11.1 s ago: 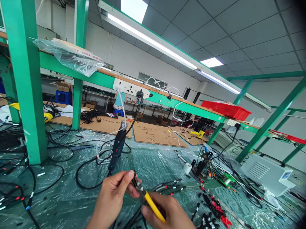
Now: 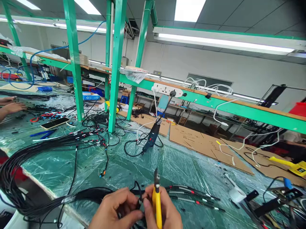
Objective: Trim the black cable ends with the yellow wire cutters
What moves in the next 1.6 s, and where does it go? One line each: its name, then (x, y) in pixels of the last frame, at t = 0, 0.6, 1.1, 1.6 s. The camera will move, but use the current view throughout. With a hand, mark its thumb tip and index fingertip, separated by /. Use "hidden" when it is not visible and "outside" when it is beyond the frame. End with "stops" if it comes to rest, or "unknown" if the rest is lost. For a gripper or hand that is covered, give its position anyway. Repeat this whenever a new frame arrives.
left hand: (142, 211)/(137, 215) (141, 208)/(144, 219) (143, 213)/(139, 214) (145, 215)/(138, 214)

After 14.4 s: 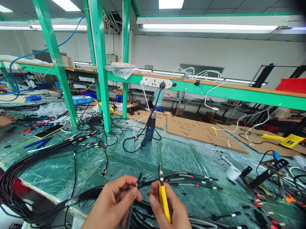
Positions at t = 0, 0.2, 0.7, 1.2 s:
yellow wire cutters: (163, 192) (158, 190) (156, 184) (160, 181)
black cable: (136, 186) (137, 185) (136, 190) (142, 193)
left hand: (140, 185)/(140, 185) (141, 185)/(140, 194) (138, 185)/(139, 214) (148, 198)/(150, 200)
right hand: (150, 194)/(151, 186) (147, 192)/(148, 184) (144, 187)/(144, 179) (146, 188)/(146, 177)

